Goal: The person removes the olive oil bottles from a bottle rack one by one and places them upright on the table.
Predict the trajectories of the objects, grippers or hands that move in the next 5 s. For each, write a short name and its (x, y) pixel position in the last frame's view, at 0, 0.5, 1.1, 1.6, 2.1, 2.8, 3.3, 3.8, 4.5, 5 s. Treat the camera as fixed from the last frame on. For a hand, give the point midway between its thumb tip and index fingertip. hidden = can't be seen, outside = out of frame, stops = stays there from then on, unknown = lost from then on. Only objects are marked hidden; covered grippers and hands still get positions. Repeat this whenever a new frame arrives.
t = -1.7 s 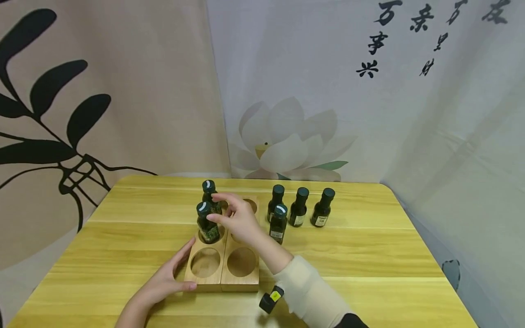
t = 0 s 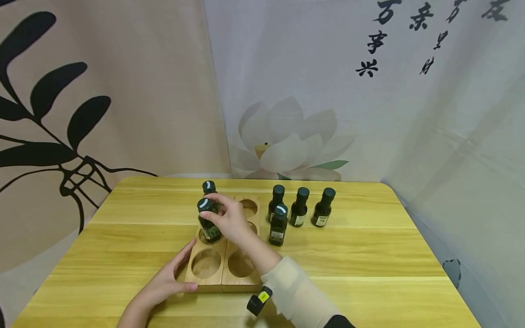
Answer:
dark olive oil bottle with green label: (209, 221) (212, 214) (223, 203) (247, 192) (270, 184) (303, 183) (308, 196) (305, 212) (302, 224) (302, 227)
right hand: (198, 205) (202, 196) (214, 184) (241, 172) (266, 162) (302, 161) (308, 177) (305, 194) (299, 209) (300, 212)

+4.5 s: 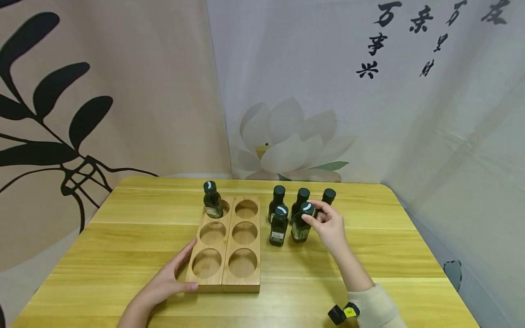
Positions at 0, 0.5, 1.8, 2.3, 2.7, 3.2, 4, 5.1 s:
right hand: (300, 209) (300, 213) (286, 193) (258, 190) (236, 185) (215, 182) (205, 185) (205, 185)

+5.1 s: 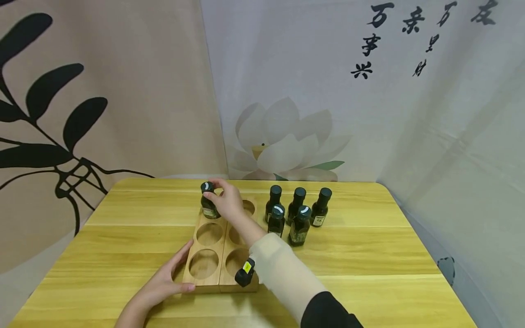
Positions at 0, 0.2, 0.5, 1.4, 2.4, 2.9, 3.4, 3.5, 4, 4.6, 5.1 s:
dark olive oil bottle with pale label: (209, 201) (210, 200) (210, 197) (219, 184) (267, 178) (294, 183) (319, 184) (323, 186) (332, 191) (327, 211) (323, 221)
right hand: (201, 186) (202, 186) (201, 180) (211, 163) (265, 154) (295, 159) (321, 160) (325, 162) (336, 170) (331, 191) (326, 204)

